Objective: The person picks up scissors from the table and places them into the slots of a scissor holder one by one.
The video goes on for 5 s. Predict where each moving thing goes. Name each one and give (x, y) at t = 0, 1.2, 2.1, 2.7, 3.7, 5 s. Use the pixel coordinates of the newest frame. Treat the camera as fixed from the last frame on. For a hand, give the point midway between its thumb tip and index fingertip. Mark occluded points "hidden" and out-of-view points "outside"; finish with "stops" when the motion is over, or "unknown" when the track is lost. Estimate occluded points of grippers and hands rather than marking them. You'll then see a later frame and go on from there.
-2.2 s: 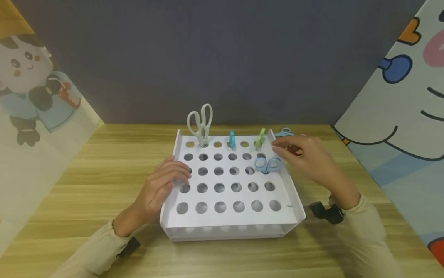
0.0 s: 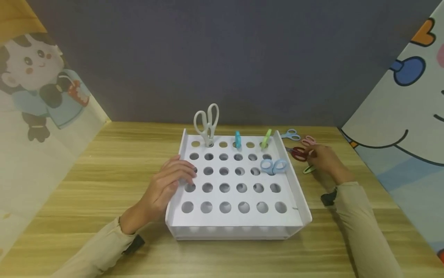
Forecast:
dark red scissors: (298, 154) (299, 139) (308, 124) (312, 114) (272, 127) (242, 160)
right hand: (310, 156) (306, 143) (313, 121) (319, 105) (277, 118) (246, 155)

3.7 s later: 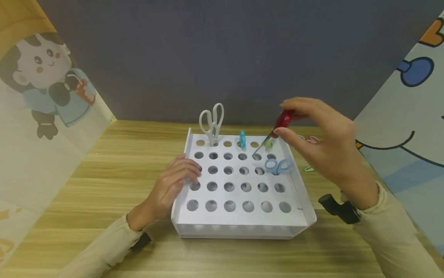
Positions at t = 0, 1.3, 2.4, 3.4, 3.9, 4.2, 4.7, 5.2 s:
dark red scissors: (278, 127) (247, 160) (238, 160) stops
light green scissors: (309, 169) (309, 169) (309, 169) (320, 164) (323, 166) (323, 167) (319, 164) (316, 153)
left hand: (190, 182) (189, 183) (189, 182) (189, 182) (191, 173) (190, 170) (191, 170) (195, 174)
right hand: (283, 118) (251, 155) (316, 136) (330, 157) (336, 164) (335, 167) (331, 165) (326, 149)

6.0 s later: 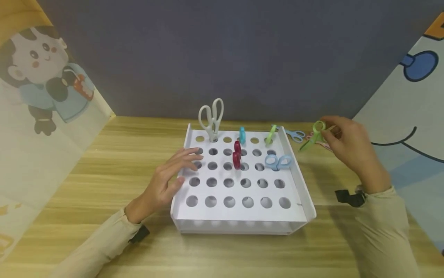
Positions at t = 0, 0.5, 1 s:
light green scissors: (315, 137) (309, 128) (282, 123)
right hand: (327, 126) (325, 118) (301, 114)

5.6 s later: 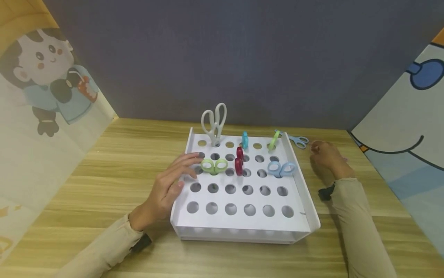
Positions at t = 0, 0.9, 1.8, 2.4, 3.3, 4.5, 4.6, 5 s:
pink scissors: (316, 146) hidden (314, 151) (315, 151) (316, 148) (313, 131) (314, 131) (319, 130)
right hand: (316, 151) (318, 160) (322, 160) (324, 158) (328, 141) (316, 127) stops

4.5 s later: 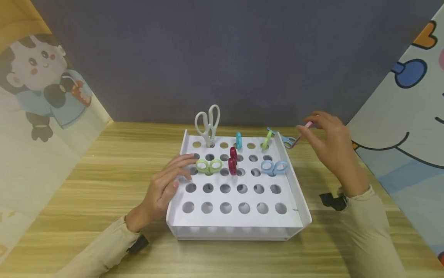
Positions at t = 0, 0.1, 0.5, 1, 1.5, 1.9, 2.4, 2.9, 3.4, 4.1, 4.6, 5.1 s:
pink scissors: (304, 130) (305, 130) (309, 129) (313, 143) (301, 182) (291, 194) (283, 203) stops
right hand: (306, 126) (306, 127) (309, 127) (319, 140) (305, 183) (289, 200) (279, 211) (283, 209) (299, 174) (302, 125) (297, 131) (291, 147)

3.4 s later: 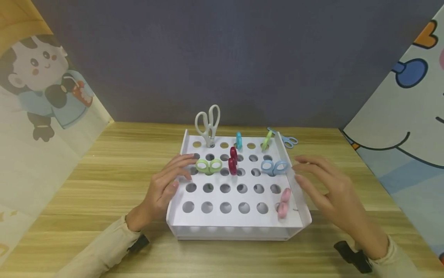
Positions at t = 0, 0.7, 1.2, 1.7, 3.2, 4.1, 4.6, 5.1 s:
light blue scissors: (287, 141) (287, 141) (287, 141) (286, 139) (292, 147) (298, 136) (299, 129) (298, 126)
right hand: (298, 174) (302, 125) (298, 131) (291, 147) (298, 153) (301, 132) (302, 125) (302, 120)

